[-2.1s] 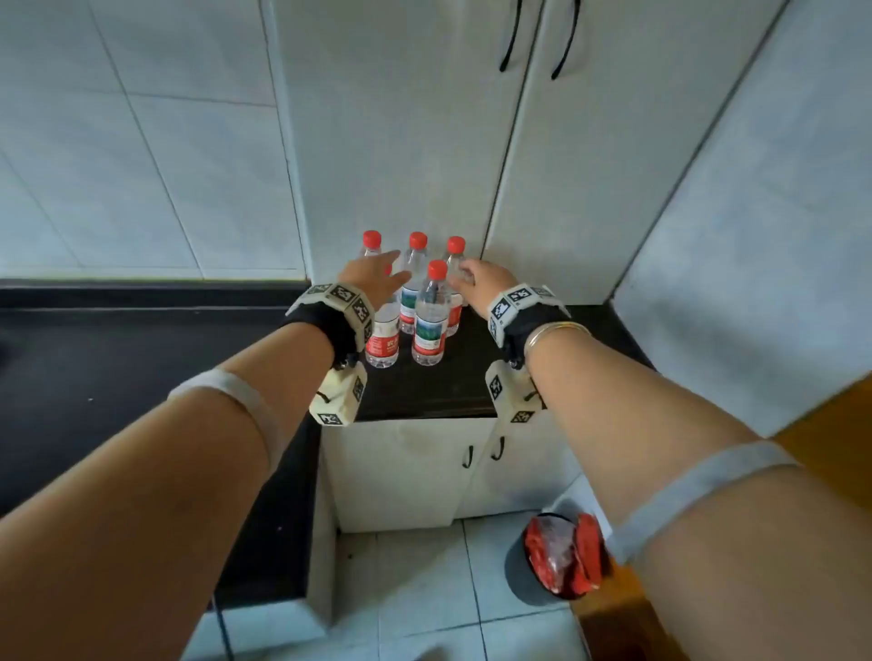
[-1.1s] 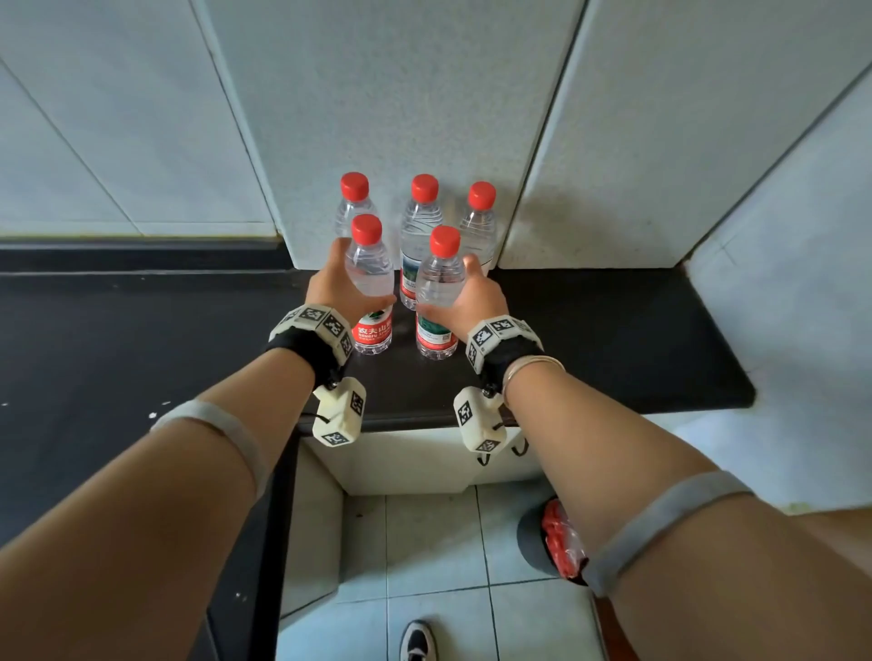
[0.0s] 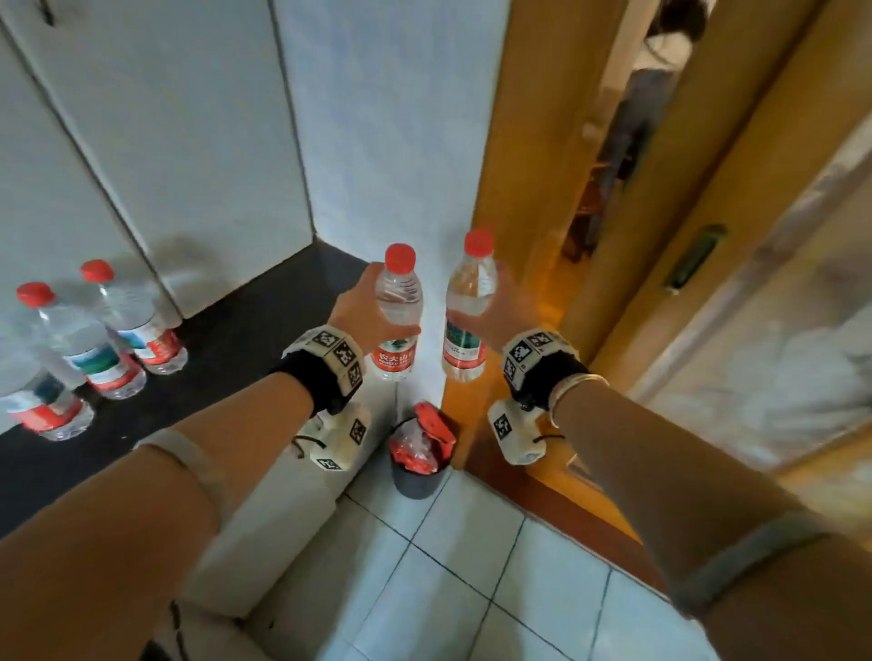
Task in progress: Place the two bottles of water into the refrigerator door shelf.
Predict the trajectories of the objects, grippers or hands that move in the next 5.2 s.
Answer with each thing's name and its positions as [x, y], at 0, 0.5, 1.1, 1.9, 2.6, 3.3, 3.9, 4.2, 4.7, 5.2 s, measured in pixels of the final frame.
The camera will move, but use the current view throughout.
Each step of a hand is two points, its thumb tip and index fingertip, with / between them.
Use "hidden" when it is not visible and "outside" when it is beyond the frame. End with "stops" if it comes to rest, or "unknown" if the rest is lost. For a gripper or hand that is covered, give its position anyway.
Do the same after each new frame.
red-capped water bottle: [396, 313] [731, 369] outside outside outside outside outside outside outside outside
red-capped water bottle: [469, 308] [828, 404] outside outside outside outside outside outside outside hidden
left hand: [425, 328]/[398, 279] [808, 405]/[769, 348] outside outside outside outside outside outside outside outside
right hand: [444, 310]/[481, 266] [812, 397]/outside outside outside unknown

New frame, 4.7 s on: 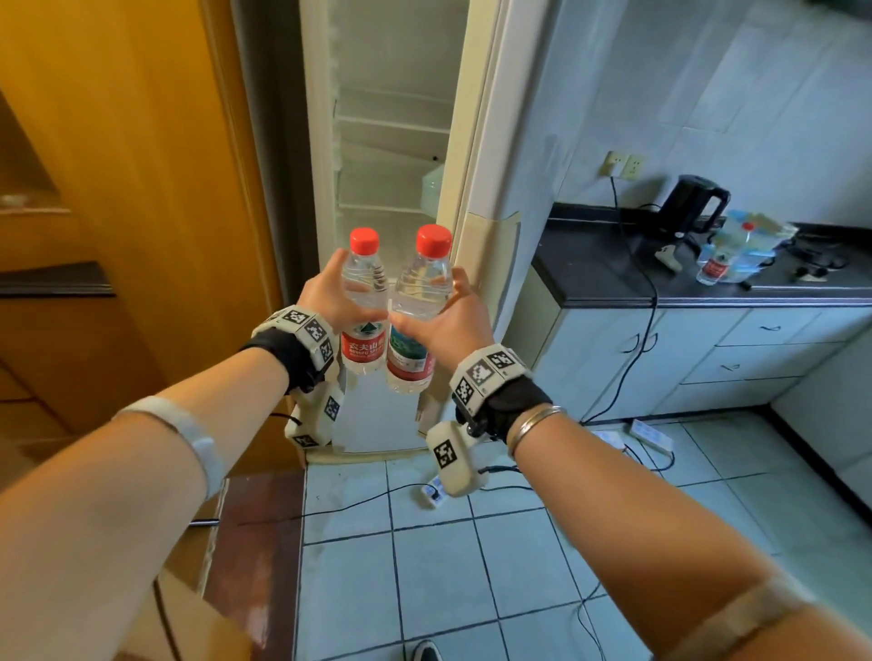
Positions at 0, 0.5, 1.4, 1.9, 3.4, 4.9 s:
red-capped water bottle: [362, 303] [404, 311] [537, 225] [548, 219] [531, 247] [525, 259]
red-capped water bottle: [418, 311] [508, 336] [578, 263] [577, 249] [568, 265] [565, 275]
upper refrigerator door: [531, 157] [609, 192] [689, 203] stops
left hand: [393, 313]/[356, 256] [430, 319]/[399, 259] [542, 252]/[526, 214] [558, 245]/[546, 214] [537, 268]/[520, 247] [322, 305]/[307, 281]
right hand: [389, 317]/[426, 272] [481, 324]/[520, 295] [549, 292]/[575, 269] [553, 268]/[582, 259] [553, 277]/[593, 269] [346, 294]/[348, 284]

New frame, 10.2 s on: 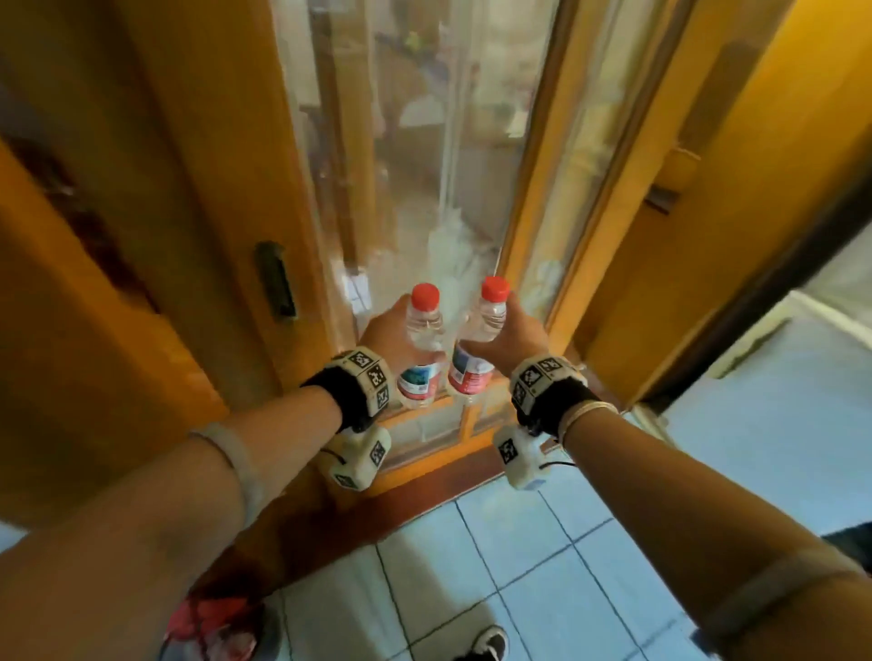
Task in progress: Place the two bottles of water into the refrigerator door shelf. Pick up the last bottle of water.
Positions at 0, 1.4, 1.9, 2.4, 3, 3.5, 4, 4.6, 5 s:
red-capped water bottle: [422, 346] outside outside outside outside outside outside hidden hidden
red-capped water bottle: [478, 339] outside outside outside outside outside outside hidden hidden
left hand: [450, 359]/[427, 311] outside outside outside outside outside outside [674, 253]/[657, 231] [511, 288]/[488, 266]
right hand: [459, 342]/[495, 296] outside outside outside outside outside outside [702, 246]/[703, 233] [537, 279]/[530, 259]

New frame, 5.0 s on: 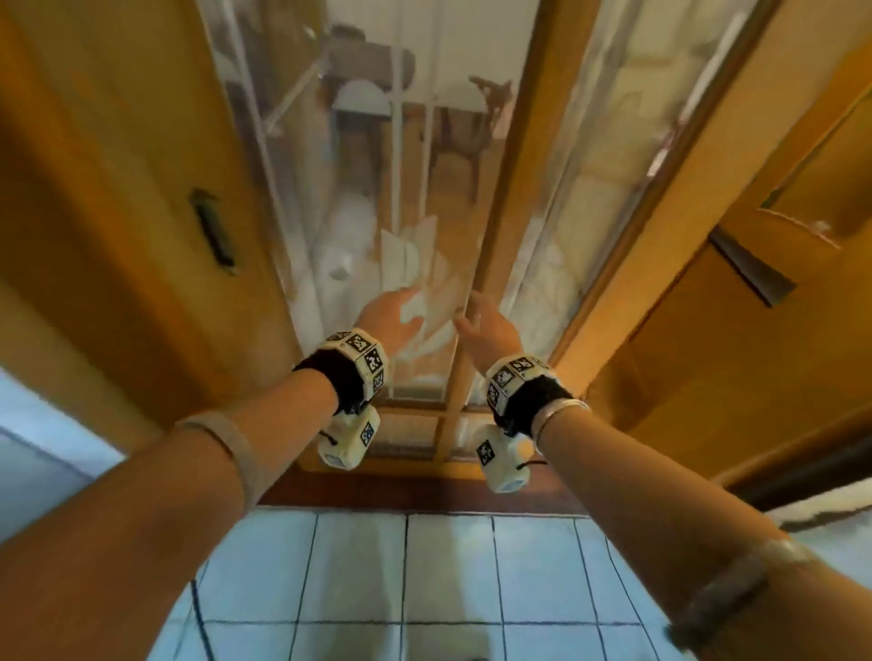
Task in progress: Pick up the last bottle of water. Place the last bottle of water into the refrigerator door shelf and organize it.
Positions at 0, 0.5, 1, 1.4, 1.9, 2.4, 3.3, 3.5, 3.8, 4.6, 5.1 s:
red-capped water bottle: hidden hidden outside outside outside outside outside outside [72, 328] [581, 438] outside
left hand: [423, 315]/[417, 283] [53, 337]/[43, 304] outside outside unknown
right hand: [455, 315]/[471, 293] [103, 317]/[131, 283] outside outside outside unknown

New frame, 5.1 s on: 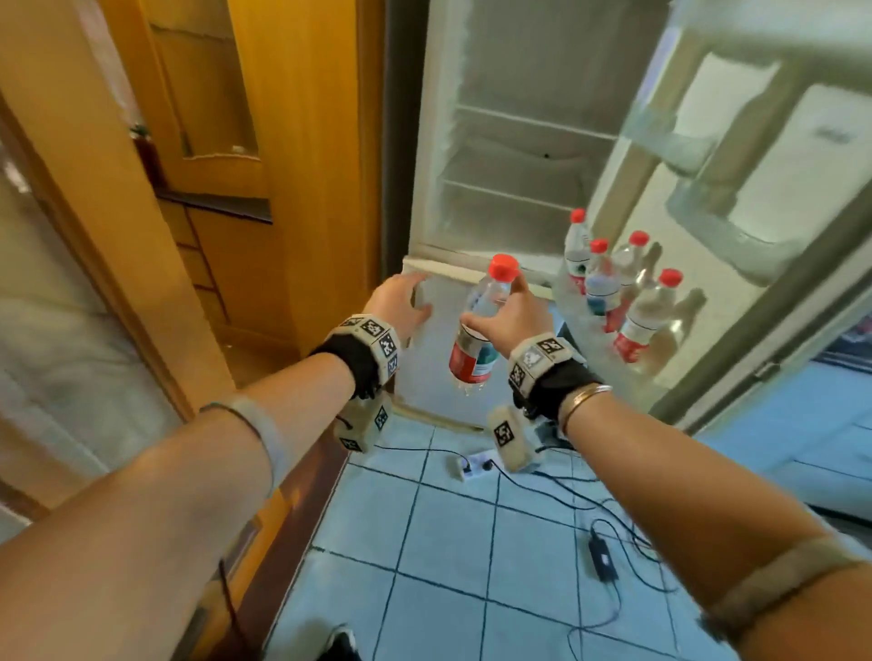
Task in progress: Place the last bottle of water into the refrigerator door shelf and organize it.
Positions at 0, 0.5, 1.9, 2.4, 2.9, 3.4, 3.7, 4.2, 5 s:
red-capped water bottle: [601, 282] [601, 282] [601, 282] [601, 282] [601, 282] [634, 287] [647, 288] [639, 283] [633, 281]
red-capped water bottle: [646, 318] hidden [660, 315] [671, 319] stops
red-capped water bottle: [484, 322] [617, 301] [686, 333] [700, 337] [699, 333] [698, 332] [697, 333] [694, 329] [685, 330]
left hand: [430, 304]/[425, 269] [548, 280]/[558, 255] [671, 310]/[676, 285] [680, 312]/[693, 291] [654, 274]/[676, 257] [646, 266]/[664, 257] [673, 266]/[696, 262] [657, 259]/[679, 261] [664, 242]/[678, 235]
right hand: [464, 314]/[496, 286] [595, 282]/[641, 274] [686, 325]/[704, 321] [692, 324]/[728, 329] [686, 319]/[719, 327] [696, 323]/[736, 327] [690, 319]/[742, 330] [686, 317]/[743, 325] [696, 300]/[751, 298]

